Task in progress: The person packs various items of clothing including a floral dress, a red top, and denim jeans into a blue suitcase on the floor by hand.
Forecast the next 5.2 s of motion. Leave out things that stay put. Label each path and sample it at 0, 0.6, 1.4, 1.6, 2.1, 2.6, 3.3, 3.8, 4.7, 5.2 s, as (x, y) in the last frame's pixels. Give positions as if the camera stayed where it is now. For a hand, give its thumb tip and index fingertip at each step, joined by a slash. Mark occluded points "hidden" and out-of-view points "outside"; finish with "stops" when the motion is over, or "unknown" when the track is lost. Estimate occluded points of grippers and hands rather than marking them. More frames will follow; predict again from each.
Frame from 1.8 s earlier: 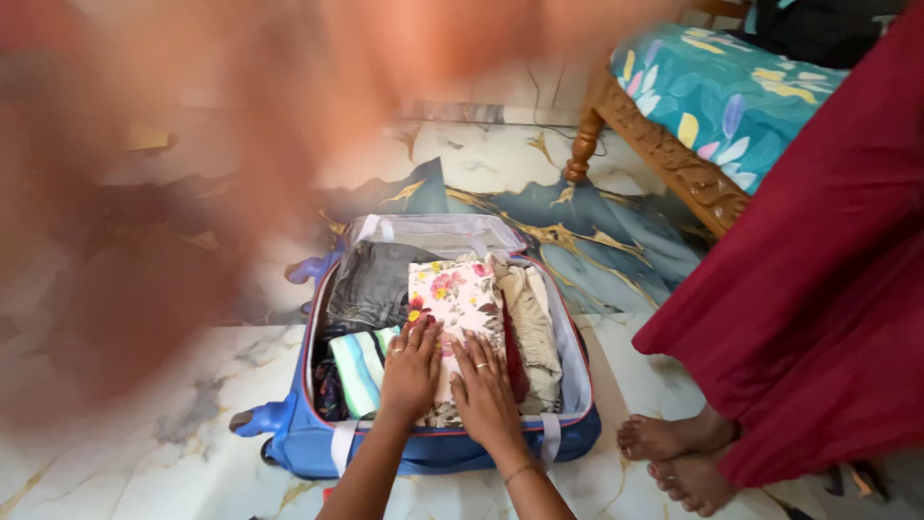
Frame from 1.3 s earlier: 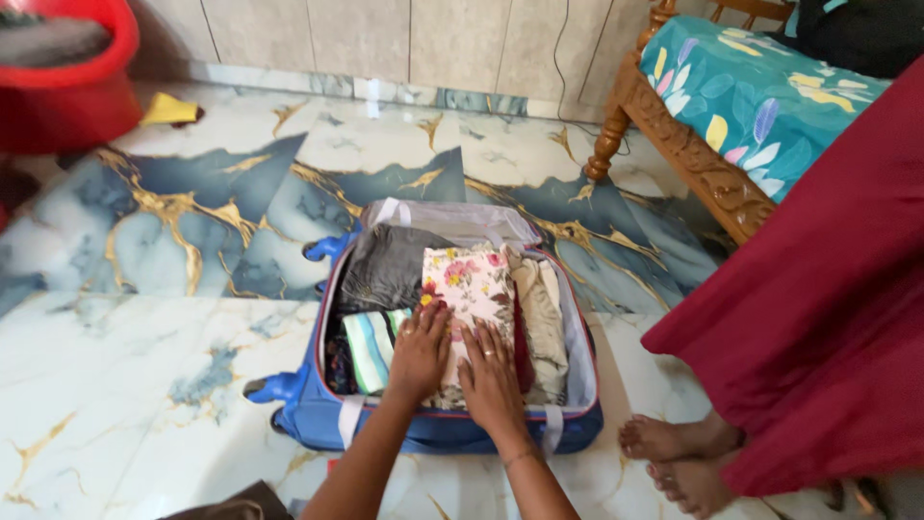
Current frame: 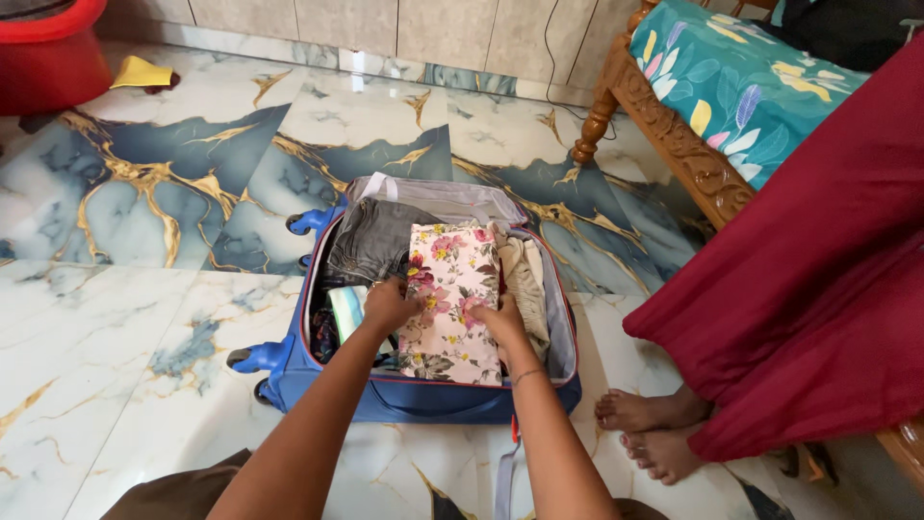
pink floral folded garment: (452, 300) (438, 274) (464, 299) (463, 298) (483, 276) (455, 289) stops
striped folded garment: (351, 312) (351, 312) (388, 318) (389, 312) (434, 293) (427, 272) (437, 296) (431, 293) (367, 305) (357, 293)
grey denim jeans: (372, 241) (372, 241) (372, 241) (372, 241) (372, 241) (372, 241) (387, 223) (377, 229) stops
left hand: (425, 302)/(404, 290) (412, 286)/(418, 277) (385, 313)/(338, 288) (374, 303)/(358, 281) (466, 325)/(468, 309) (418, 304)/(419, 308) (423, 284)/(408, 254) (365, 288)/(351, 270) (377, 293)/(358, 245) (371, 302)/(345, 255)
right hand: (471, 309)/(486, 297) (437, 298)/(457, 261) (476, 327)/(500, 307) (474, 327)/(501, 308) (484, 323)/(512, 303) (431, 298)/(427, 274) (440, 310)/(435, 286) (443, 297)/(440, 277) (425, 322)/(423, 297) (449, 325)/(460, 286)

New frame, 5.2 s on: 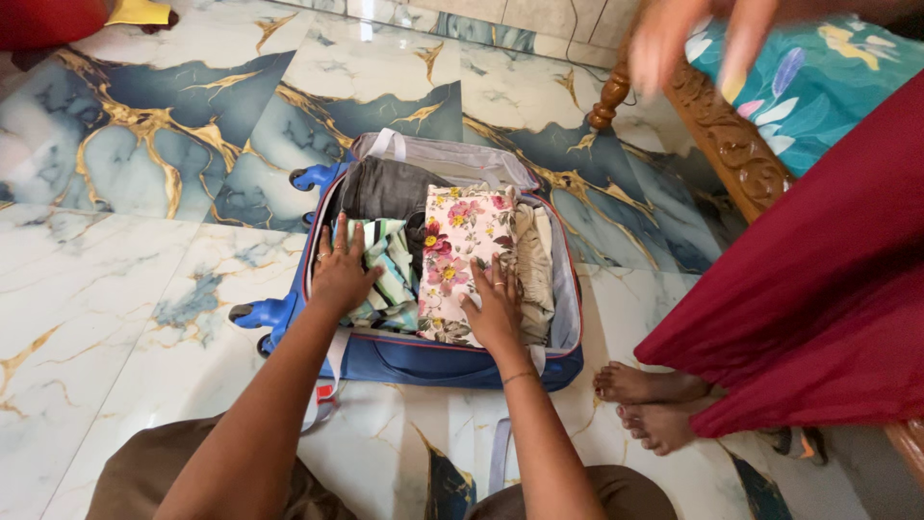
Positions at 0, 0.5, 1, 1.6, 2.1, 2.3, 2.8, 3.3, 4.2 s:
striped folded garment: (381, 272) (381, 272) (381, 272) (381, 272) (381, 272) (381, 272) (381, 272) (350, 256) (344, 257)
left hand: (383, 270)/(357, 221) (424, 278)/(422, 249) (433, 292)/(425, 260) (434, 290)/(430, 255) (436, 293)/(434, 257) (437, 294)/(426, 264) (463, 267)/(464, 236) (412, 251)/(411, 221) (466, 255)/(460, 246)
right hand: (461, 297)/(474, 257) (476, 307)/(495, 268) (486, 300)/(517, 268) (484, 299)/(515, 267) (495, 299)/(521, 286) (501, 301)/(519, 295) (477, 276)/(492, 245) (501, 265)/(516, 242) (496, 264)/(507, 263)

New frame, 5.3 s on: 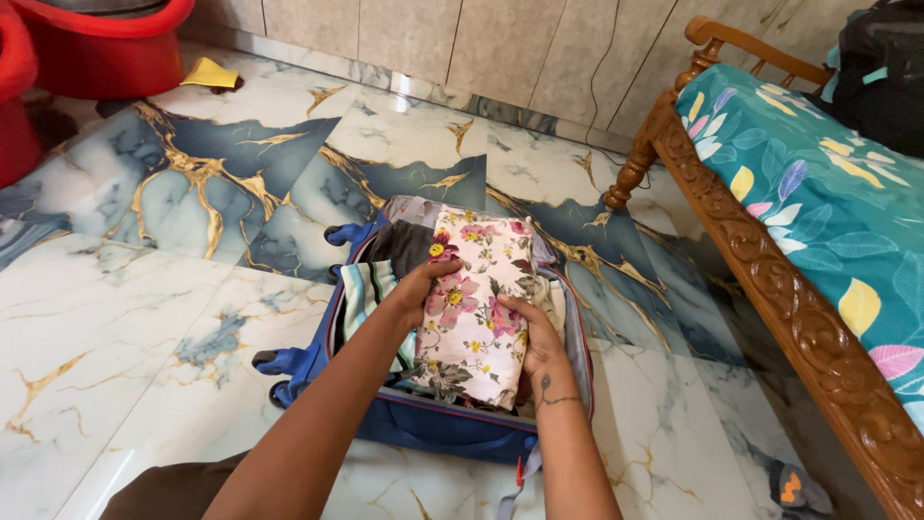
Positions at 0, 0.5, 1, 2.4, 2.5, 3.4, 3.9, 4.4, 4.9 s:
pink floral folded garment: (476, 306) (552, 317) (627, 391) (589, 480) stops
striped folded garment: (370, 300) (370, 300) (385, 310) (388, 314) (386, 309) (466, 287) (555, 307) (626, 394) (616, 417)
left hand: (458, 262)/(472, 270) (423, 253)/(441, 253) (410, 307)/(419, 296) (368, 308)/(341, 291) (380, 317)/(341, 296) (450, 282)/(449, 263) (428, 289)/(424, 274) (403, 317)/(400, 303) (436, 337)/(429, 333)
right hand: (502, 299)/(491, 291) (591, 317)/(574, 306) (661, 379)/(642, 368) (406, 327)/(429, 331) (399, 324)/(421, 332) (492, 308)/(495, 289) (585, 314)/(581, 307) (644, 387)/(634, 375) (629, 417)/(663, 418)

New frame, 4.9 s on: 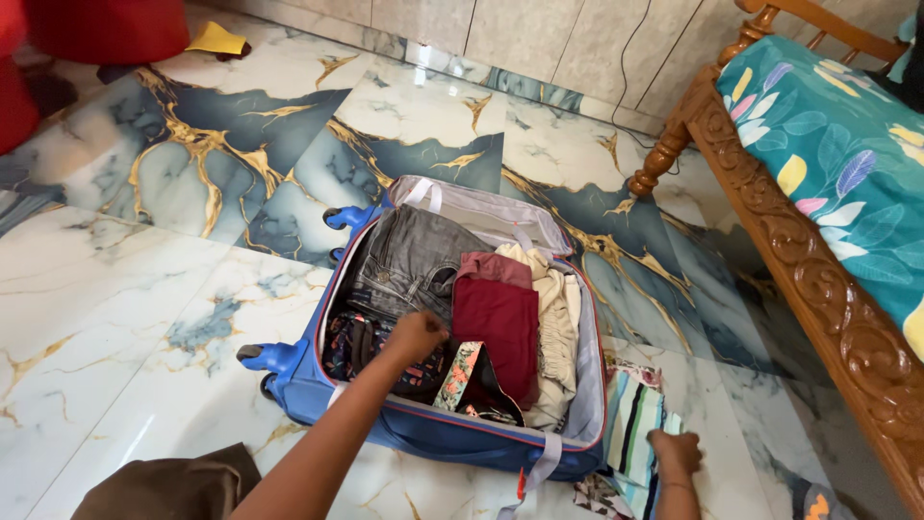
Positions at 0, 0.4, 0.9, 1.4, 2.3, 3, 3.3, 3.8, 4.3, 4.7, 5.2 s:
striped folded garment: (635, 433) (649, 461) stops
floral belt with black backing: (466, 378) (468, 391) (473, 399) (478, 400) (476, 367) (489, 372) (539, 368) (556, 356) (544, 374) (533, 405) (506, 393)
left hand: (446, 335)/(439, 329) (469, 356)/(455, 349) (480, 367)/(468, 360) (500, 342)/(494, 337) (489, 301)/(496, 301) (482, 294)/(490, 293) (476, 323)/(493, 331) (508, 402)/(501, 373) (495, 351)/(495, 339) (482, 327)/(492, 309) (478, 308)/(487, 286)
right hand: (649, 431)/(686, 435) (526, 390)/(533, 386) (498, 395)/(511, 381) (515, 352)/(514, 320) (467, 372)/(486, 341) (461, 371)/(462, 367) (501, 341)/(501, 332) (538, 302)/(537, 297) (548, 326)/(543, 301) (536, 342)/(521, 324) (469, 359)/(480, 336)

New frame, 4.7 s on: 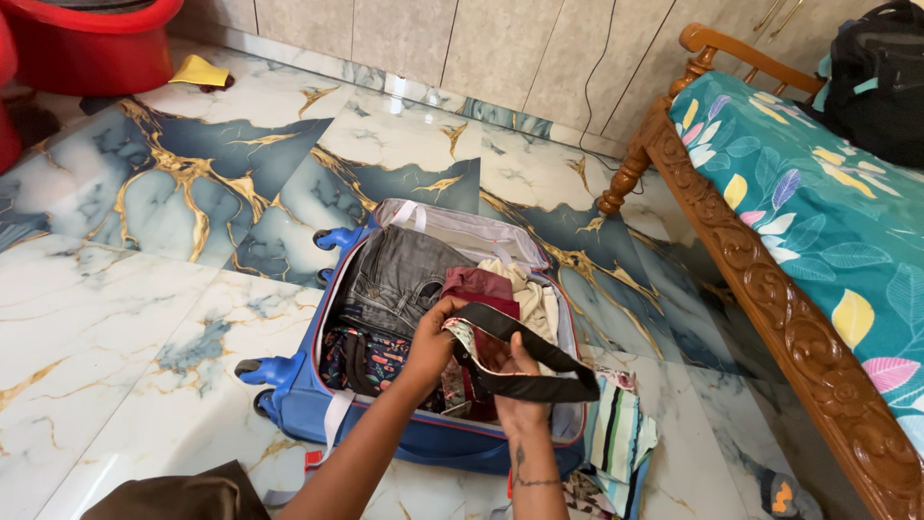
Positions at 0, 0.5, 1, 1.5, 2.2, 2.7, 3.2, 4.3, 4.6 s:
floral belt with black backing: (513, 354) (491, 348) (489, 345) (487, 356) (474, 342) (498, 338) (573, 335) (637, 428) (633, 439)
left hand: (464, 331)/(473, 313) (460, 312)/(468, 292) (458, 303)/(467, 284) (448, 311)/(454, 305) (448, 311)/(456, 292) (476, 321)/(476, 305) (477, 331)/(481, 302) (455, 328)/(463, 309) (452, 328)/(460, 309)
right hand: (514, 340)/(499, 326) (454, 361)/(463, 340) (469, 361)/(476, 336) (478, 350)/(489, 334) (486, 346)/(466, 338) (535, 326)/(507, 324) (622, 328)/(589, 322) (693, 426)/(667, 412) (678, 445)/(660, 433)

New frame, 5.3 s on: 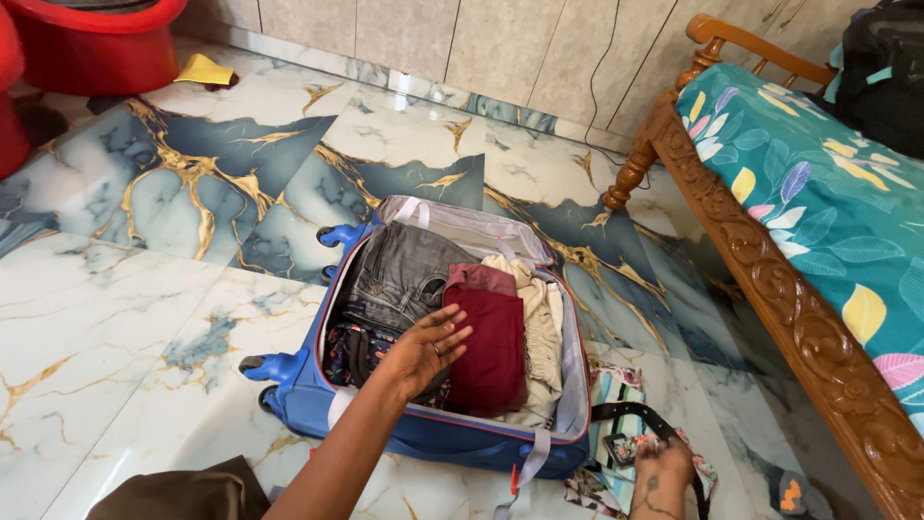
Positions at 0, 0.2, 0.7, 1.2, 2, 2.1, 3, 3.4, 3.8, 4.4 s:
dark red folded top: (489, 351) (489, 351) (489, 351) (489, 351) (489, 351) (489, 351) (465, 310) (466, 309) (471, 312) (481, 312)
left hand: (449, 328)/(456, 308) (447, 330)/(454, 311) (457, 350)/(457, 323) (471, 354)/(479, 309) (460, 359)/(471, 323) (459, 358)/(471, 322) (458, 358)/(469, 319) (453, 349)/(448, 301) (450, 342)/(455, 301) (448, 343)/(460, 310)
right hand: (674, 434)/(668, 434) (648, 387)/(646, 388) (513, 359)/(516, 351) (474, 354)/(489, 320) (475, 339)/(483, 306) (476, 334)/(483, 301) (478, 325)/(493, 303) (485, 334)/(492, 318) (488, 347)/(491, 334) (491, 364)/(490, 350)

